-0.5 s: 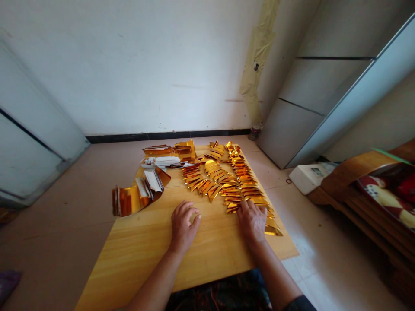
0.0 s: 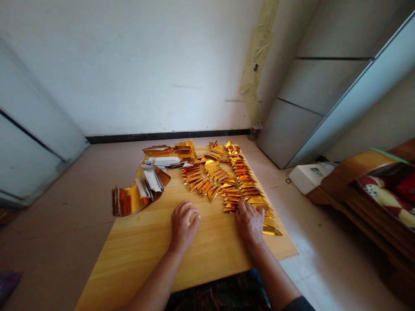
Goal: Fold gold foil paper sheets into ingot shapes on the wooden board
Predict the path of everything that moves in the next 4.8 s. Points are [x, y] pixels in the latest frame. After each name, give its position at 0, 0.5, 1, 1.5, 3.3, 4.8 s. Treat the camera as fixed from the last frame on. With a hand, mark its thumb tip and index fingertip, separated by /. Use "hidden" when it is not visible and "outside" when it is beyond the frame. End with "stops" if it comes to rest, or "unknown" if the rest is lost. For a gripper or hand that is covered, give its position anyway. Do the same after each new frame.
gold foil paper sheet with white back: hidden hidden hidden hidden [126, 199] [180, 216]
left hand: [197, 215]/[198, 213] [197, 214]/[198, 213] [197, 215]/[198, 214] [196, 215]/[199, 213] [145, 207]/[146, 211] [177, 228]/[176, 232]
right hand: [240, 208]/[238, 209] [242, 207]/[241, 210] [242, 208]/[241, 209] [242, 212]/[239, 208] [187, 233]/[189, 236] [239, 206]/[240, 209]

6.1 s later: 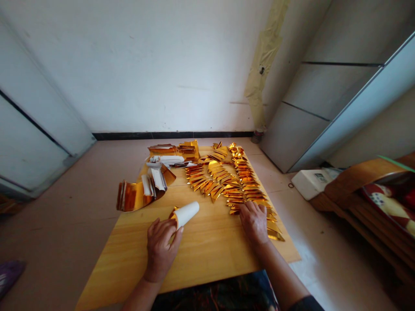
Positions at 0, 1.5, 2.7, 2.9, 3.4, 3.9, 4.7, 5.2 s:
gold foil paper sheet with white back: [185, 215] [183, 216] [184, 216] [184, 216] [184, 215] [184, 215] [181, 222] [187, 227]
left hand: [180, 227]/[180, 232] [178, 229]/[178, 232] [178, 230]/[179, 233] [178, 231]/[179, 233] [178, 231]/[179, 233] [178, 230]/[179, 232] [169, 232]/[177, 234] [169, 233]/[183, 225]
right hand: [242, 208]/[240, 211] [230, 166]/[231, 168] [230, 164]/[231, 166] [230, 164]/[231, 166] [231, 165]/[231, 166] [231, 164]/[230, 166] [197, 235]/[193, 234] [193, 247]/[191, 248]

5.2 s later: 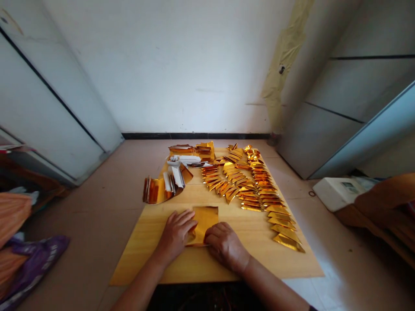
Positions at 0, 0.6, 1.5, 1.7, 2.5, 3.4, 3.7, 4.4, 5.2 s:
gold foil paper sheet with white back: [202, 225] [210, 208] [212, 234] [210, 228] [205, 227] stops
left hand: [185, 228]/[198, 223] [186, 226]/[180, 213] [207, 255]/[211, 245] [209, 240]/[210, 242] [200, 223]/[199, 212] [197, 225]/[200, 216] [205, 228]/[207, 230] [203, 233]/[209, 225] [196, 237]/[205, 224]
right hand: [207, 245]/[206, 246] [217, 214]/[216, 217] [231, 280]/[222, 257] [223, 248]/[216, 237] [217, 217]/[216, 219] [218, 214]/[217, 217] [215, 217]/[215, 219] [210, 224]/[207, 227] [211, 236]/[212, 232]

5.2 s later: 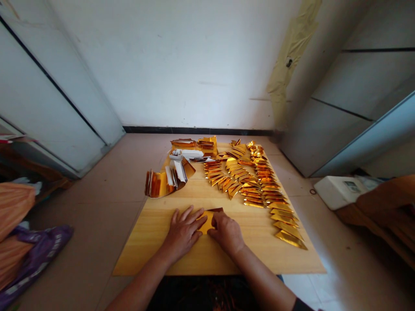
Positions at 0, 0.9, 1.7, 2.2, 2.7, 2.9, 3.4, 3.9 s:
left hand: [198, 231]/[207, 218] [202, 237]/[207, 216] [201, 225]/[203, 224] [201, 212]/[198, 216] [201, 213]/[198, 217] [201, 212]/[198, 216] [206, 213]/[206, 216] [199, 224]/[208, 222]
right hand: [213, 230]/[214, 226] [217, 230]/[216, 230] [218, 218]/[216, 219] [219, 209]/[217, 207] [220, 210]/[218, 212] [220, 211]/[219, 212] [217, 213]/[218, 216] [221, 213]/[218, 216]

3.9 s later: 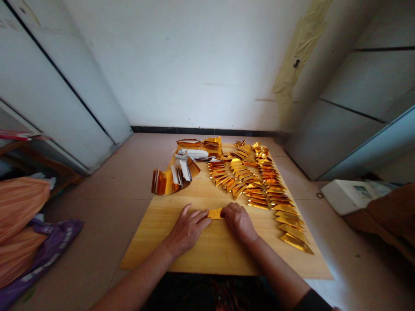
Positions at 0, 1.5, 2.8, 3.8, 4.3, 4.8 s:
left hand: [203, 223]/[212, 221] [196, 231]/[206, 222] [203, 222]/[205, 223] [204, 216]/[210, 212] [208, 216]/[211, 217] [207, 220]/[209, 221]
right hand: [225, 213]/[222, 216] [210, 218]/[214, 215] [230, 211]/[227, 205] [225, 212]/[222, 215] [222, 217]/[222, 219] [224, 218]/[224, 221]

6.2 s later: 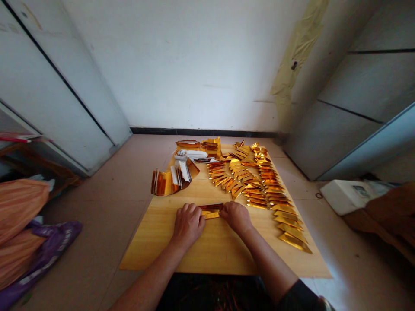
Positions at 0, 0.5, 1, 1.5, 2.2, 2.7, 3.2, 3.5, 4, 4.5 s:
left hand: [202, 215]/[200, 217] [201, 216]/[201, 214] [207, 217]/[207, 221] [202, 225]/[208, 220] [199, 230]/[206, 221] [208, 221]/[211, 217] [206, 225]/[209, 219] [203, 226]/[207, 220] [204, 220]/[207, 221] [202, 230]/[209, 224]
right hand: [224, 209]/[225, 212] [224, 210]/[226, 212] [218, 213]/[218, 216] [212, 215]/[218, 212] [227, 208]/[224, 211] [226, 210]/[220, 203] [219, 208]/[220, 205] [222, 208]/[218, 208] [224, 210]/[220, 210] [218, 217]/[215, 217]

